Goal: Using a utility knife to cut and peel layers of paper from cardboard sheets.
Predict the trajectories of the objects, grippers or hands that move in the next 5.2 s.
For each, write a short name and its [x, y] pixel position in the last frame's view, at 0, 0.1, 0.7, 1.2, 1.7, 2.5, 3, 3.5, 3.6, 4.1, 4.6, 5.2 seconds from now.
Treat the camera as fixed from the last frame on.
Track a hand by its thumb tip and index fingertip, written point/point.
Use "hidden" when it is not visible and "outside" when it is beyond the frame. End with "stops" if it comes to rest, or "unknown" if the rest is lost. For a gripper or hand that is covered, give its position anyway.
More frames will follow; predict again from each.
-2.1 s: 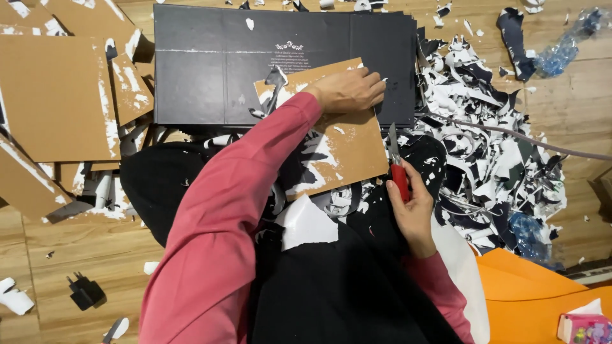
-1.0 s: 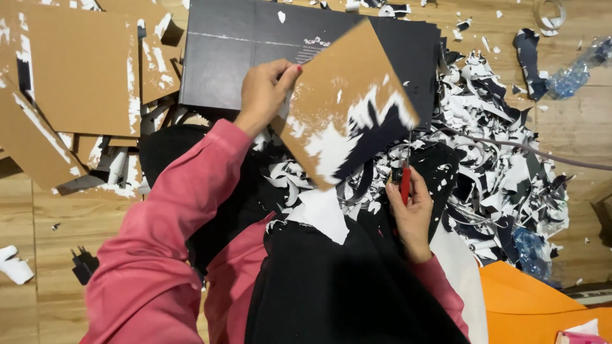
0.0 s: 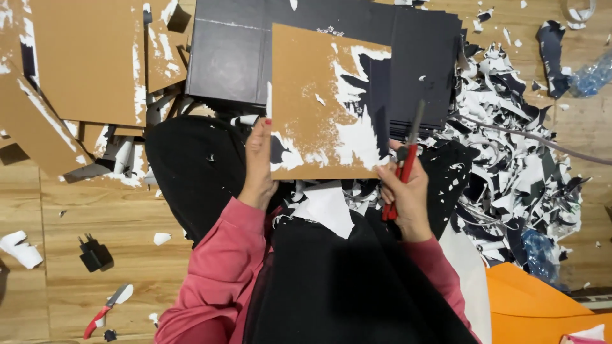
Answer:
brown cardboard sheet with torn black and white paper: [330, 105] [323, 107] [337, 110] [342, 103] [344, 100] [327, 83] [322, 84] [320, 87] [323, 83] [304, 73] [302, 58] [290, 71]
red utility knife: [407, 161] [393, 163] [418, 153] [414, 154] [413, 150] [356, 151] [355, 150] [360, 151] [361, 148] [344, 122] [346, 99] [330, 97]
left hand: [266, 122]/[277, 128] [271, 122]/[284, 125] [278, 140]/[288, 129] [289, 141]/[289, 130] [290, 135]/[295, 124] [287, 127]/[292, 123] [285, 123]/[292, 115] [285, 115]/[296, 117] [285, 119]/[292, 117] [281, 114]/[277, 115] [276, 119]/[269, 118] [273, 135]/[263, 132]
right hand: [380, 166]/[390, 143] [370, 168]/[381, 143] [390, 158]/[401, 133] [392, 152]/[398, 136] [391, 152]/[399, 137] [350, 158]/[358, 142] [351, 158]/[358, 143] [354, 155]/[363, 142] [356, 153]/[365, 141] [354, 136]/[350, 117] [363, 119]/[357, 99] [355, 105]/[346, 101]

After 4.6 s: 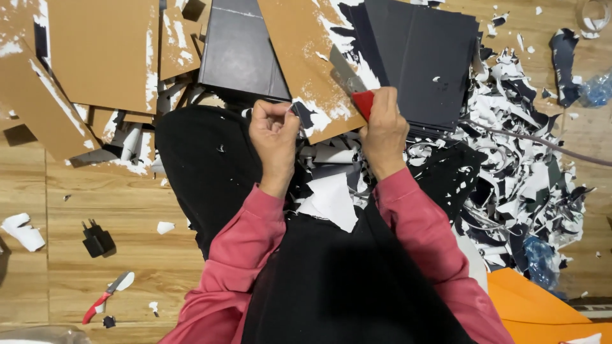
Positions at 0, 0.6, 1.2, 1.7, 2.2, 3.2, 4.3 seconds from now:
brown cardboard sheet with torn black and white paper: [320, 53] [309, 65] [331, 78] [331, 79] [347, 79] [360, 73] [352, 69]
red utility knife: [361, 97] [346, 94] [356, 109] [357, 109] [368, 113] [369, 181] [386, 172]
left hand: [291, 113]/[284, 112] [290, 128]/[280, 125] [297, 150]/[291, 157] [297, 146]/[303, 153] [312, 133]/[321, 136] [329, 136]/[329, 132] [344, 130]/[343, 126]
right hand: [377, 117]/[373, 97] [371, 103]/[362, 98] [377, 127]/[372, 112] [372, 133]/[371, 110] [381, 134]/[382, 114] [367, 189]/[369, 163] [389, 175]/[386, 155]

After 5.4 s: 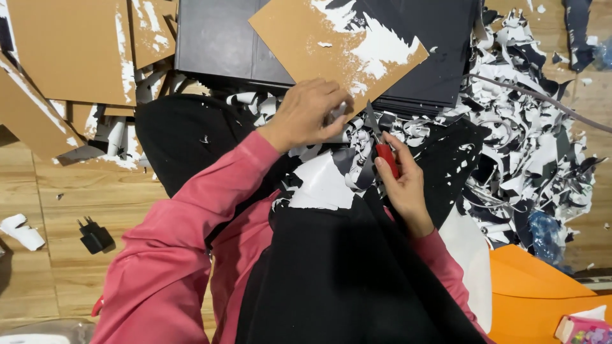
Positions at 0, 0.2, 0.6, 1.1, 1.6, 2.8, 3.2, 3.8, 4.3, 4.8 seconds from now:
red utility knife: [382, 149] [380, 149] [377, 151] [369, 143] [374, 146] [391, 140] [384, 143] [387, 139] [391, 135] [414, 127]
left hand: [344, 118]/[345, 107] [346, 118]/[347, 96] [343, 116]/[339, 102] [315, 91]/[315, 60] [317, 90]/[319, 55] [318, 85]/[315, 90] [329, 107]/[330, 103] [314, 76]/[317, 76] [325, 127]/[310, 138] [379, 153]/[370, 131]
right hand: [379, 159]/[385, 134] [376, 160]/[382, 138] [372, 164]/[380, 137] [371, 153]/[370, 127] [373, 156]/[375, 129] [382, 150]/[393, 126] [378, 153]/[388, 130] [380, 148]/[391, 126] [380, 144]/[392, 124] [406, 134]/[419, 117]

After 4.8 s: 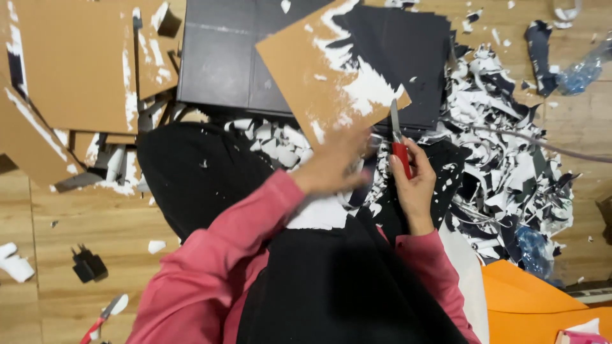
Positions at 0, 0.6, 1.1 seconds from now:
red utility knife: [399, 148] [368, 168] [384, 144]
left hand: [367, 173]/[358, 153] [347, 148]/[333, 84] [343, 147]/[332, 86]
right hand: [392, 156]/[403, 139] [369, 182]/[367, 157] [378, 158]/[383, 133]

